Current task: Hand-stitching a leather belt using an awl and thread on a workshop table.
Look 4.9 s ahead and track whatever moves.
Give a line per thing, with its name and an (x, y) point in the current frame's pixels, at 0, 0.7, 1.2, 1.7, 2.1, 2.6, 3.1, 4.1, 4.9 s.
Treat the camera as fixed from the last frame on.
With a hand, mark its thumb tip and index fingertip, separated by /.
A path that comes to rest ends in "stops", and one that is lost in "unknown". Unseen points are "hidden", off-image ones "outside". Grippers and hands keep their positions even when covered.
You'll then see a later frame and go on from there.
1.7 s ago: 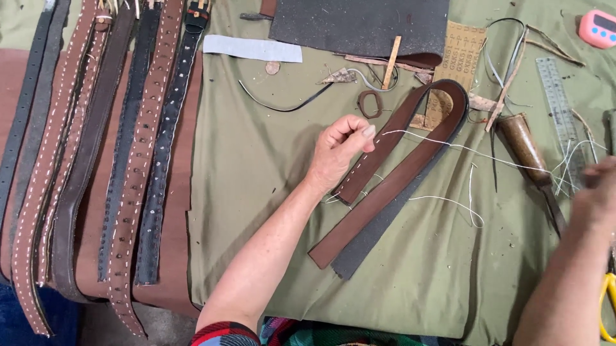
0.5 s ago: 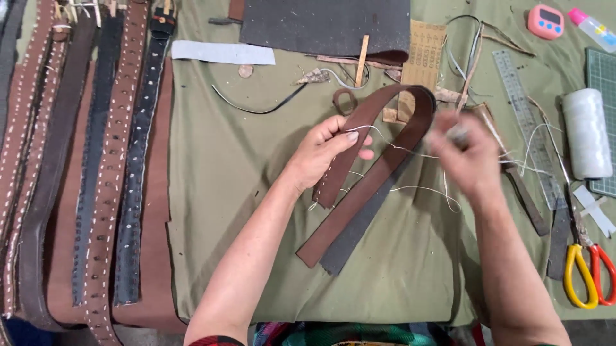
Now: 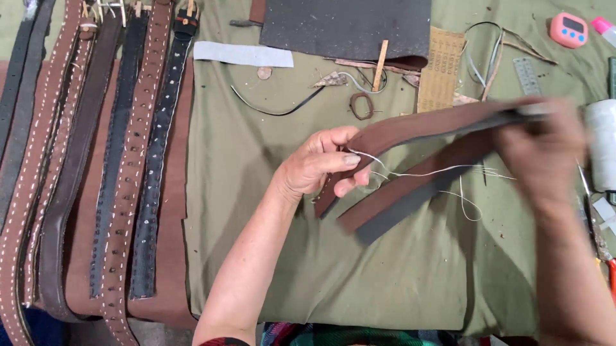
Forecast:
brown and black two-layer leather strap: (520, 111) (501, 140) (482, 140) (477, 139) (483, 138) (484, 138) (485, 138) (491, 153) (497, 155)
white stitching thread: (424, 174) (423, 191) (399, 190) (426, 182) (435, 182) (437, 180) (439, 179) (459, 182) (426, 191)
stitching awl with metal collar: (534, 112) (576, 162) (422, 192) (410, 192) (411, 193) (417, 191) (413, 191) (422, 198) hidden
left hand: (357, 163)/(371, 151) (372, 167)/(383, 174) (371, 176)/(388, 162) (377, 178)/(385, 166) (379, 158)/(384, 154) (382, 162)/(387, 151) (382, 150)/(388, 151) (402, 167)/(408, 169) (418, 174)/(424, 176)
right hand: (515, 121)/(523, 102) (560, 171)/(572, 143) (425, 202)/(416, 176) (407, 199)/(401, 176) (411, 201)/(404, 184) (415, 201)/(410, 180) (407, 195)/(401, 180) (405, 194)/(402, 185) (436, 172)/(431, 166)

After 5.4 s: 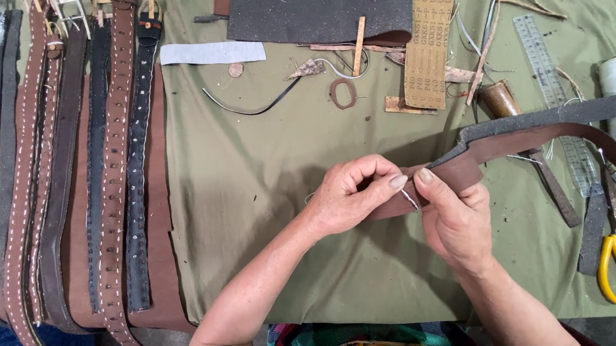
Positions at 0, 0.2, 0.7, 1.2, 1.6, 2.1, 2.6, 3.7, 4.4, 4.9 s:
brown and black two-layer leather strap: (486, 146) (486, 146) (485, 142) (479, 140) (492, 139) (486, 119) (467, 98) (517, 96) (510, 99) (475, 91)
white stitching thread: (409, 198) (411, 199) (409, 195) (406, 193) (406, 194) (453, 186) (379, 167) (493, 161) (483, 161) (395, 148)
left hand: (401, 178)/(402, 184) (402, 179)/(405, 185) (400, 171)/(398, 195) (392, 170)/(389, 194) (393, 169)/(390, 192) (370, 105)/(375, 129) (373, 112)/(362, 127) (378, 120)/(365, 136) (368, 127)/(359, 138) (364, 107)/(376, 111)
right hand: (424, 171)/(420, 165) (424, 172)/(422, 167) (422, 170)/(414, 169) (416, 166)/(403, 161) (416, 168)/(407, 163) (405, 97)/(388, 101) (387, 76)/(359, 86) (391, 86)/(363, 98) (383, 91)/(368, 101) (416, 103)/(389, 132)

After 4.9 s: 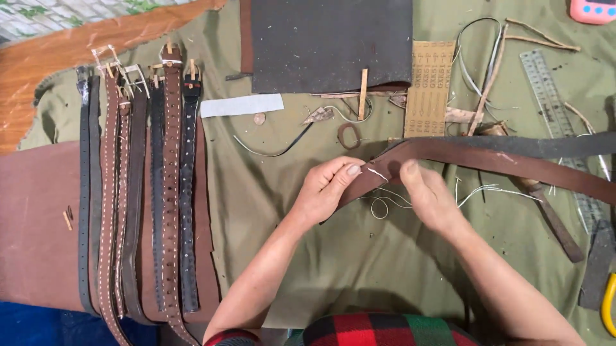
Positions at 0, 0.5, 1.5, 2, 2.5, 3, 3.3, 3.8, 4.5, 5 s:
brown and black two-layer leather strap: (452, 153) (443, 151) (463, 159) (463, 163) (436, 154) (433, 156) (433, 164) (421, 189) (414, 223) (424, 220)
white stitching thread: (383, 200) (378, 201) (377, 199) (373, 205) (354, 189) (368, 210) (349, 212) (359, 225) (363, 233) (367, 244)
stitching awl with metal collar: hidden hidden hidden hidden hidden hidden (364, 217) (382, 228) (384, 255) (399, 257)
left hand: (357, 166)/(369, 167) (356, 174)/(368, 173) (354, 177)/(365, 173) (355, 180)/(359, 184) (349, 179)/(355, 178) (349, 180)/(349, 176) (354, 199)/(356, 193) (363, 216)/(363, 211) (360, 236)/(361, 232) (361, 248)/(366, 244)
right hand: (403, 161)/(383, 180) (383, 178)/(380, 171) (390, 165)/(381, 161) (366, 166)/(374, 161) (349, 205)/(350, 205) (378, 224)/(377, 221) (366, 214)/(374, 176) (361, 230)/(362, 225) (370, 267)/(365, 259) (383, 264)/(383, 253)

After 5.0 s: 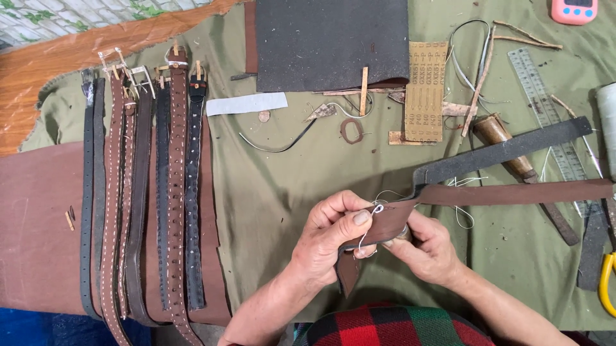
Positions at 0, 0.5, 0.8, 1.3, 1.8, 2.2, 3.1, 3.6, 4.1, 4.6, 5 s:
brown and black two-layer leather strap: (425, 192) (423, 190) (430, 182) (413, 186) (414, 194) (416, 197) (410, 201) (407, 199) (407, 203) (419, 191) (401, 192)
white stitching thread: (373, 213) (369, 224) (366, 224) (378, 226) (378, 239) (382, 241) (381, 243) (378, 238) (364, 255) stops
stitching awl with metal collar: (402, 234) (404, 241) (423, 231) (403, 250) (406, 250) (411, 255) (423, 241) (415, 250) (417, 257) (433, 240) (417, 239)
left hand: (368, 216)/(372, 215) (367, 230)/(365, 226) (367, 229)/(364, 227) (370, 232)/(371, 226) (367, 241)/(372, 239) (371, 244)/(377, 243) (374, 241)/(387, 228) (372, 242)/(381, 233) (374, 235)/(379, 237) (369, 234)/(377, 234) (371, 234)/(380, 242)
right hand: (387, 241)/(386, 231) (402, 241)/(397, 245) (397, 234)/(410, 224) (406, 248)/(390, 242) (405, 229)/(402, 254) (411, 233)/(409, 258) (425, 239)/(415, 237) (413, 233)/(405, 260) (413, 243)/(394, 252) (415, 243)/(420, 232) (415, 242)/(412, 246)

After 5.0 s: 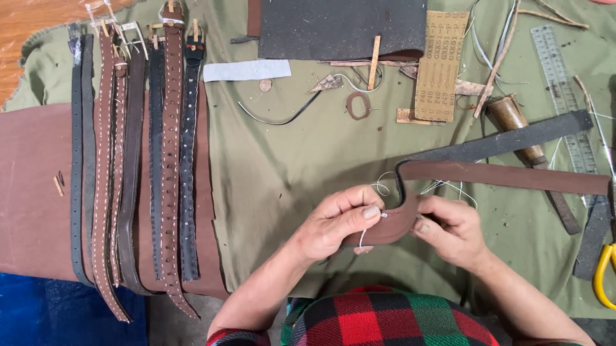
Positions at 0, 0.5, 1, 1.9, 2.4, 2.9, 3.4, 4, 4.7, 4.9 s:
brown and black two-layer leather strap: (408, 170) (404, 170) (408, 170) (421, 172) (410, 175) (417, 176) (404, 176) (360, 134) (355, 168) (363, 159)
white stitching thread: (366, 231) (370, 205) (371, 208) (380, 224) (376, 222) (371, 225) (369, 224) (313, 233) (333, 228) (337, 234)
stitching awl with metal collar: (420, 220) (410, 213) (412, 217) (417, 229) (414, 230) (410, 232) (409, 222) (416, 219) (376, 215) (369, 175)
left hand: (374, 211)/(383, 220) (383, 228)/(380, 192) (379, 222)/(384, 199) (382, 236)/(392, 216) (385, 236)/(394, 211) (377, 235)/(382, 213) (381, 247)/(384, 211) (286, 182)/(304, 176) (336, 194)/(341, 161) (345, 190)/(349, 158)
right hand: (418, 222)/(414, 226) (409, 218)/(406, 218) (406, 225)/(413, 208) (423, 241)/(418, 236) (417, 230)/(410, 240) (415, 240)/(417, 239) (407, 232)/(415, 211) (430, 237)/(417, 224) (368, 227)/(377, 212) (381, 198)/(391, 174)

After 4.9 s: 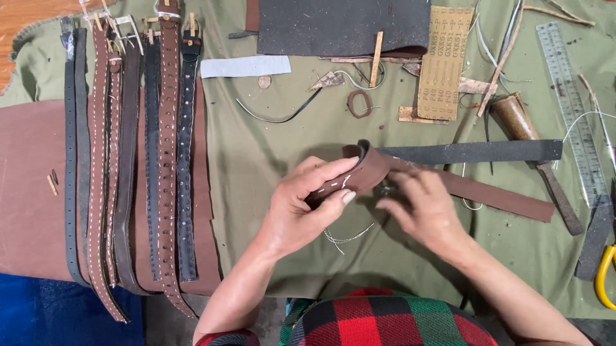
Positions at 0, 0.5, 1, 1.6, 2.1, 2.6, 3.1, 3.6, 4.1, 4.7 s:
brown and black two-layer leather strap: (366, 161) (384, 184) (378, 201) (381, 211) (378, 213) (391, 227) (380, 200) (408, 219) (402, 210) (392, 185)
white stitching thread: (339, 238) (367, 170) (389, 199) (389, 194) (386, 194) (388, 208) (383, 214) (406, 203) (395, 198) (398, 193)
left hand: (347, 193)/(351, 160) (340, 190)/(355, 190) (351, 195)/(361, 203) (361, 199)/(365, 200) (360, 198)/(361, 196) (361, 205)/(364, 196) (365, 205)/(368, 201) (378, 209)/(380, 198) (363, 207)/(360, 198) (359, 209)/(356, 199)
right hand: (383, 199)/(393, 175) (375, 226)/(382, 186) (398, 200)/(400, 163) (390, 197)/(391, 181) (388, 195)/(389, 184) (403, 207)/(402, 203) (382, 230)/(401, 229) (429, 197)/(432, 215) (429, 189)/(422, 194) (446, 195)/(432, 175)

